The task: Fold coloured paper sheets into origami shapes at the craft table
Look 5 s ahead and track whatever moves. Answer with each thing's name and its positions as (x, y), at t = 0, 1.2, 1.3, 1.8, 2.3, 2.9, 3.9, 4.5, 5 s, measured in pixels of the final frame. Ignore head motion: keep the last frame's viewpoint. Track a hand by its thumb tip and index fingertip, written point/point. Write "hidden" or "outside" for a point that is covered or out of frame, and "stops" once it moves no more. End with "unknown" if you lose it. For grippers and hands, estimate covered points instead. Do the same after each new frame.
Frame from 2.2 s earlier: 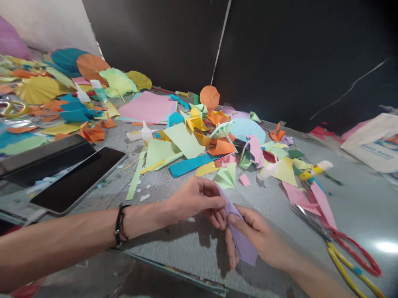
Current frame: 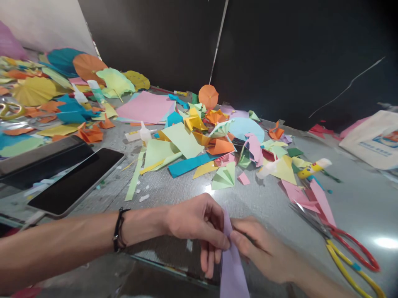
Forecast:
folded lilac paper: (231, 263) (229, 270) (229, 270) (227, 276) (226, 277) (227, 271) (225, 270) (224, 268) (225, 266)
left hand: (237, 252)/(231, 250) (239, 268)/(225, 260) (239, 266)/(225, 258) (235, 280)/(219, 270) (232, 283)/(216, 277) (242, 254)/(222, 257) (238, 251)/(221, 255) (237, 255)/(222, 252) (237, 248)/(222, 243)
right hand: (227, 234)/(239, 253) (226, 226)/(244, 247) (227, 226)/(245, 247) (227, 226)/(247, 244) (226, 227)/(245, 247) (231, 218)/(248, 240) (229, 219)/(245, 239) stops

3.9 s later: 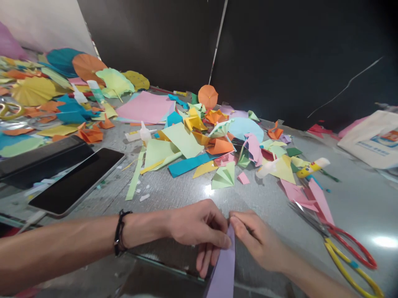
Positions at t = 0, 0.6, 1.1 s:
left hand: (238, 249)/(221, 253) (237, 252)/(222, 250) (237, 246)/(222, 241)

